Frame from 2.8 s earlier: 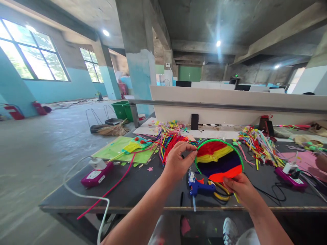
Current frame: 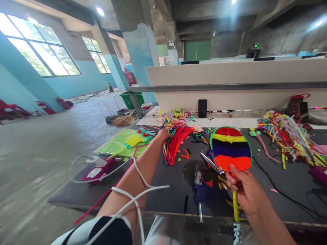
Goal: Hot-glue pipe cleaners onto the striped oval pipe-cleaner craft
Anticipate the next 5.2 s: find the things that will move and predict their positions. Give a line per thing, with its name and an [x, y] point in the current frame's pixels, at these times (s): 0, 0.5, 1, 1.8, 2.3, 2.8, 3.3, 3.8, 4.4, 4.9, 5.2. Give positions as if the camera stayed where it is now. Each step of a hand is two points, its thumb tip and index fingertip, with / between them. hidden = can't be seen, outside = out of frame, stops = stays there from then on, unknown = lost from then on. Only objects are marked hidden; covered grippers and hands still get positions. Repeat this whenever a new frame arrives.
striped oval pipe-cleaner craft with yellow handle: [231, 150] [226, 150] [230, 151] [245, 148] [241, 151] [249, 156] [254, 164] [224, 151] [213, 184] [180, 164] [172, 180]
long green pipe cleaner: hidden hidden [161, 103] [217, 210] [214, 211] [207, 206] [194, 199] [177, 191] [174, 183] [147, 184] [137, 191]
right hand: [229, 167]/[235, 175] [227, 168]/[233, 174] [229, 167]/[232, 174] [235, 163]/[235, 161] [225, 168]/[230, 160] [225, 171]/[231, 159] [216, 174]/[218, 162] [210, 183]/[215, 164] [244, 165]/[235, 160] [210, 168]/[211, 156] [195, 170]/[193, 157]

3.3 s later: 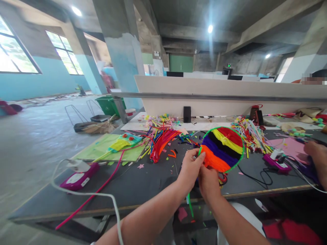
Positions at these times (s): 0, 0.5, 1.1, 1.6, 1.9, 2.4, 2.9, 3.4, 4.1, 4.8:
striped oval pipe-cleaner craft with yellow handle: [222, 149] [201, 139] [195, 168] [169, 157] [162, 170] [162, 165] [164, 166] [161, 170] stops
long green pipe cleaner: [181, 179] [168, 170] [164, 172] [139, 176] [131, 182] [145, 155] [97, 195] [99, 193] [111, 187] [112, 184]
right hand: [197, 160]/[199, 153] [193, 168]/[197, 154] [216, 151]/[210, 149] [193, 157]/[193, 148] [181, 160]/[180, 150] [181, 161]/[177, 151] [175, 158]/[172, 148] [171, 162]/[167, 151] [171, 164]/[168, 153] [170, 165]/[167, 155]

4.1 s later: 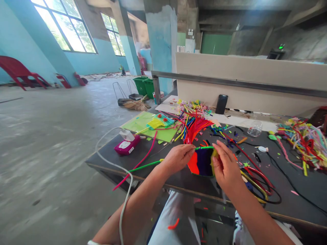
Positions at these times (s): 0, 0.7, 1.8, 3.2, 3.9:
striped oval pipe-cleaner craft with yellow handle: [202, 161] [203, 162] [204, 165] [203, 167] [210, 166]
left hand: [194, 151]/[197, 151] [197, 152]/[202, 150] [201, 156]/[203, 155] [196, 160]/[200, 155] [196, 159]/[201, 155]
right hand: [215, 158]/[213, 145] [214, 159]/[212, 147] [208, 154]/[204, 152] [209, 157]/[205, 156] [235, 154]/[240, 136]

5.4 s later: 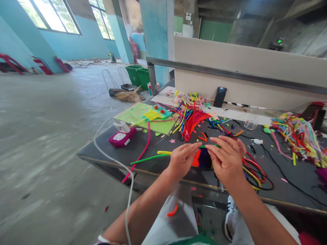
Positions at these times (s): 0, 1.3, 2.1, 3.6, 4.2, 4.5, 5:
striped oval pipe-cleaner craft with yellow handle: [204, 158] [208, 161] [202, 160] [203, 161] [203, 160] [204, 161] [214, 163]
left hand: [196, 151]/[202, 145] [194, 158]/[201, 152] [190, 157]/[201, 153] [188, 154]/[202, 154] [198, 152]/[200, 151] [200, 153]/[204, 151] [200, 155]/[205, 155]
right hand: [210, 149]/[206, 147] [220, 157]/[216, 153] [207, 151]/[204, 153] [207, 150]/[205, 153] [208, 152]/[206, 154] [209, 152]/[207, 155] [231, 151]/[229, 142]

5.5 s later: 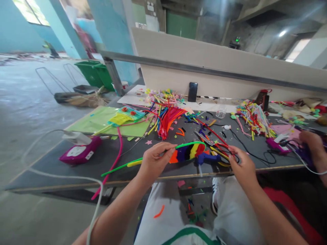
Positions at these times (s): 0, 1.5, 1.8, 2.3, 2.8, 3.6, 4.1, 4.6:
striped oval pipe-cleaner craft with yellow handle: [188, 152] [189, 152] [187, 151] [175, 143] [178, 140] [182, 140] [186, 148] [187, 150]
long green pipe cleaner: [138, 160] [129, 166] [131, 168] [128, 170] [131, 168] [138, 161] [145, 158] [146, 158]
blue hot glue gun: [207, 158] [207, 158] [207, 158] [207, 158] [205, 156] [236, 144] [224, 158] [212, 171]
left hand: [175, 150]/[178, 148] [171, 156]/[179, 148] [171, 153]/[176, 147] [161, 139]/[161, 134] [163, 136]/[163, 131] [171, 140]/[175, 134] [176, 153]/[183, 146] [176, 157]/[185, 150]
right hand: [231, 156]/[230, 148] [213, 147]/[211, 135] [230, 161]/[227, 150] [224, 167]/[217, 160] [223, 168]/[214, 154] [221, 151]/[220, 146] unknown

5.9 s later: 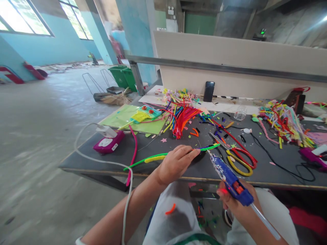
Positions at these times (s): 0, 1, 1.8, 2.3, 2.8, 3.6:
striped oval pipe-cleaner craft with yellow handle: [201, 152] [204, 154] [205, 154] [205, 155] [205, 155] [215, 143]
long green pipe cleaner: [160, 154] [161, 156] [162, 155] [163, 155] [163, 155] [170, 155]
blue hot glue gun: [231, 180] [244, 179] [246, 178] [245, 178] [246, 178] [238, 148]
left hand: [190, 158]/[200, 151] [196, 169]/[203, 160] [197, 171]/[204, 162] [198, 174]/[204, 162] [197, 170]/[204, 162] [206, 131]/[207, 129]
right hand: [216, 187]/[222, 191] [233, 189]/[237, 206] [238, 191]/[242, 208] [236, 190]/[241, 209] [238, 189]/[241, 207] [224, 152]/[226, 166]

